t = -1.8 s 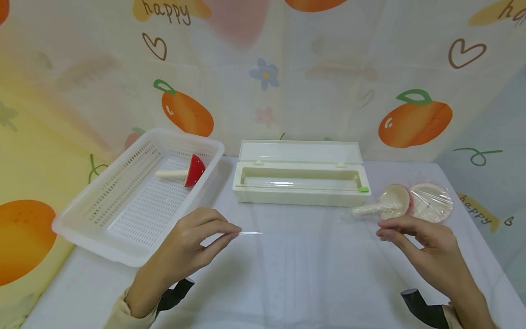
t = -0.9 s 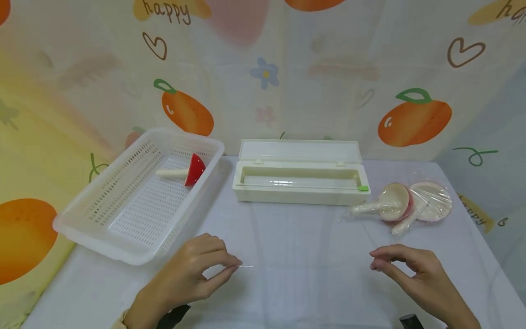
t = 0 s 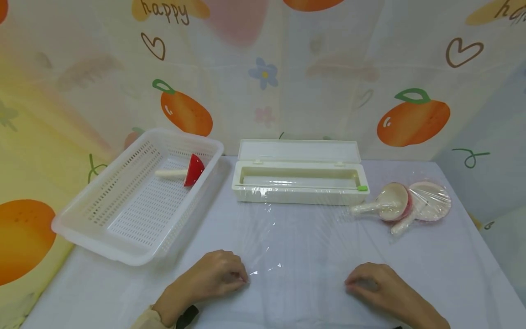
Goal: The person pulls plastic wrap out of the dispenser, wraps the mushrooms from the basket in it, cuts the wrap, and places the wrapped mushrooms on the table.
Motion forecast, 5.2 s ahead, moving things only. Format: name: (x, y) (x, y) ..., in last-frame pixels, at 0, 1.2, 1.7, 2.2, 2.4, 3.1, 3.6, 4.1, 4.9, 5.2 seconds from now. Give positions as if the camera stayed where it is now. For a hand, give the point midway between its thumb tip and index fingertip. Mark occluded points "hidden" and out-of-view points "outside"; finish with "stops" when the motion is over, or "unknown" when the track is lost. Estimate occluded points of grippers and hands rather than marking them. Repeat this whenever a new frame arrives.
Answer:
left hand: (240, 283) (238, 286) (231, 270) (213, 231) (208, 217) (194, 186) (188, 177) (186, 172) (190, 182) (186, 182)
right hand: (342, 286) (347, 278) stops

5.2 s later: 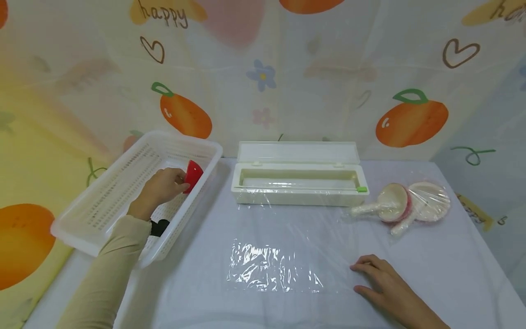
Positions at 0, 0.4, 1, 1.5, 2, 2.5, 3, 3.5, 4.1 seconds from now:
red-capped ceramic mushroom: (192, 175) (190, 170) (189, 161) (207, 160) (238, 178) (270, 203) (296, 220) (306, 224) (310, 228)
left hand: (186, 184) (183, 180) (182, 173) (202, 174) (233, 196) (263, 224) (289, 240) (303, 242) (307, 244)

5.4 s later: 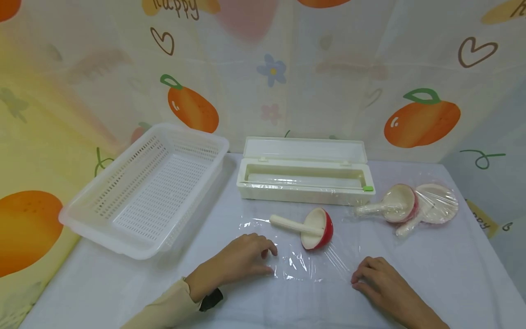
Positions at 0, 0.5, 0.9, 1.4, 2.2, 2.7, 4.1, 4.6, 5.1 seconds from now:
red-capped ceramic mushroom: (312, 229) (312, 229) (312, 229) (312, 229) (314, 216) (316, 216) (318, 213) (321, 209) (321, 199)
sheet of clear plastic wrap: (296, 244) (296, 242) (297, 238) (296, 234) (298, 220) (300, 214) (304, 215) (305, 211) (302, 201)
left hand: (269, 263) (248, 270) (246, 260) (243, 245) (252, 215) (264, 202) (281, 217) (281, 212) (283, 204)
right hand: (347, 285) (347, 276) (347, 274) (352, 261) (349, 226) (338, 210) (320, 219) (319, 212) (317, 202)

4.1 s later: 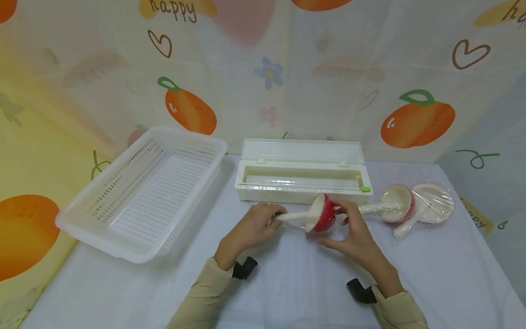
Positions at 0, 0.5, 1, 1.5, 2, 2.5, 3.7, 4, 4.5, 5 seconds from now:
red-capped ceramic mushroom: (316, 214) (319, 209) (319, 200) (319, 198) (322, 190) (323, 186) (321, 220) (318, 225) (313, 230) (308, 226)
sheet of clear plastic wrap: (303, 217) (304, 212) (301, 202) (300, 200) (301, 190) (300, 184) (300, 213) (299, 216) (297, 221) (295, 217)
left hand: (279, 218) (280, 213) (282, 205) (281, 203) (281, 195) (281, 192) (280, 224) (280, 229) (280, 232) (277, 228)
right hand: (319, 219) (317, 213) (315, 202) (313, 200) (317, 191) (319, 189) (318, 222) (317, 228) (314, 230) (317, 224)

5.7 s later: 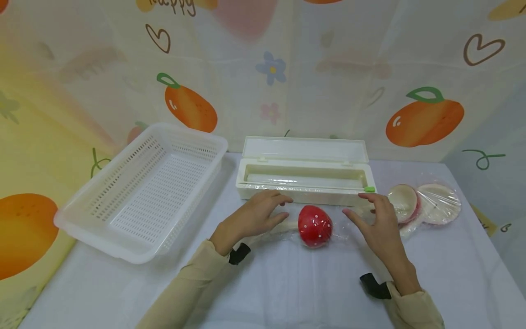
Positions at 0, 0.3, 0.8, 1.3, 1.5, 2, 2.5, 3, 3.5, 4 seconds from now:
green sliding cutter tab: (370, 189) (370, 189) (370, 189) (370, 189) (370, 189) (371, 189) (367, 189) (350, 188) (338, 187) (306, 186)
left hand: (285, 209) (293, 201) (317, 191) (345, 184) (353, 185) (365, 187) (359, 189) (343, 188) (331, 187) (300, 187)
right hand: (346, 205) (353, 195) (358, 189) stops

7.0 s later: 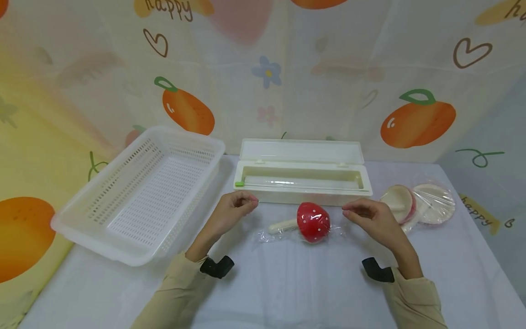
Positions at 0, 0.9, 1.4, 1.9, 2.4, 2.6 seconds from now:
red-capped ceramic mushroom: (308, 222) (309, 223) (310, 226) (310, 232) (318, 229) (318, 229)
sheet of clear plastic wrap: (299, 221) (301, 225) (302, 227) (303, 233) (311, 231) (311, 231)
left hand: (253, 203) (272, 235) (288, 246) (281, 237) (286, 234) (285, 231)
right hand: (337, 211) (329, 231) (328, 231) (326, 233) (326, 221) (327, 224)

